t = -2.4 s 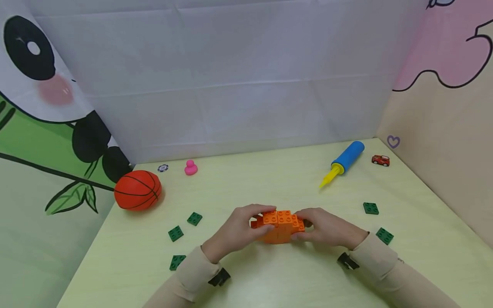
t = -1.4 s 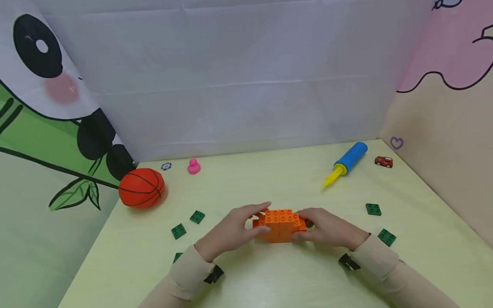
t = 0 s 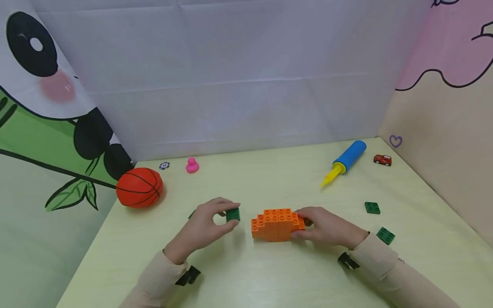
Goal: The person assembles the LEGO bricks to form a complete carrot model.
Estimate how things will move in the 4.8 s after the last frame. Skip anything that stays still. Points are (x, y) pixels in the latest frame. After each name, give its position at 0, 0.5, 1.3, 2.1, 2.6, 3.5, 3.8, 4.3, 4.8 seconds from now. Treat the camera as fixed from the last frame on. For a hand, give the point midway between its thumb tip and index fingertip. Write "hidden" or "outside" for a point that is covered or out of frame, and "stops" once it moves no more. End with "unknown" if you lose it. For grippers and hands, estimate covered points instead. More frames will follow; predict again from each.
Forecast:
green square brick: (233, 215) (264, 215) stops
green square brick: (178, 260) (178, 260) (178, 260) (200, 246) (253, 209) (278, 214) stops
left hand: (233, 212) (263, 215) (222, 229) (203, 243) (252, 211) (274, 214) (273, 212) (261, 215) (261, 214)
right hand: (282, 228) (282, 228) (283, 228) (282, 226) (282, 227) (282, 227) (280, 225) (286, 221) (374, 233)

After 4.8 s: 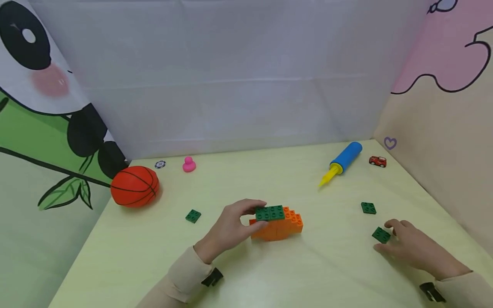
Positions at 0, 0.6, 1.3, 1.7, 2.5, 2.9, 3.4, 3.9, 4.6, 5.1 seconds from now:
green square brick: (381, 235) (330, 207) (290, 212) (289, 211) (290, 211) (288, 212) (286, 211) (286, 211) (289, 210) (290, 210)
green square brick: (368, 208) (368, 208) (368, 208) (360, 205) (344, 201) (299, 206) stops
green square brick: (193, 216) (193, 216) (193, 216) (193, 216) (193, 216) (193, 216) (193, 216) (193, 216) (203, 211) (255, 210)
left hand: (261, 214) (261, 214) (261, 214) (261, 214) (261, 214) (261, 214) (261, 213) (255, 210) (203, 212) (255, 210)
right hand: (370, 233) (314, 209) (277, 214) (328, 200) (326, 199) (288, 204) (283, 209) (280, 210) stops

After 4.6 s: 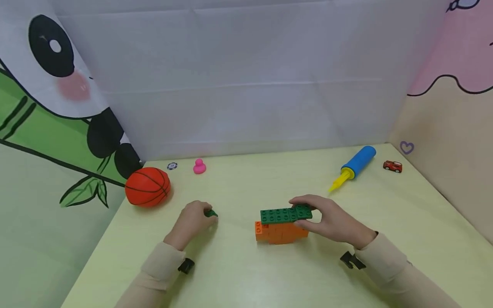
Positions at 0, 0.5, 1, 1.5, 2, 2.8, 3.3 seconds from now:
green square brick: (267, 217) (271, 216) (271, 216) (271, 216) (271, 216) (270, 215) (270, 204)
green square brick: (281, 216) (284, 215) (283, 215) (284, 216) (282, 215) (282, 215) (281, 203)
green square brick: (293, 215) (294, 215) (295, 214) (295, 215) (294, 215) (293, 214) (291, 203)
green square brick: (303, 211) (303, 211) (304, 210) (305, 211) (304, 212) (303, 211) (299, 201)
green square brick: (210, 213) (259, 214) (260, 214) (261, 214) (260, 212) (259, 213) (262, 203)
left hand: (210, 214) (260, 214) (261, 213) (262, 213) (262, 214) (260, 222) (260, 221)

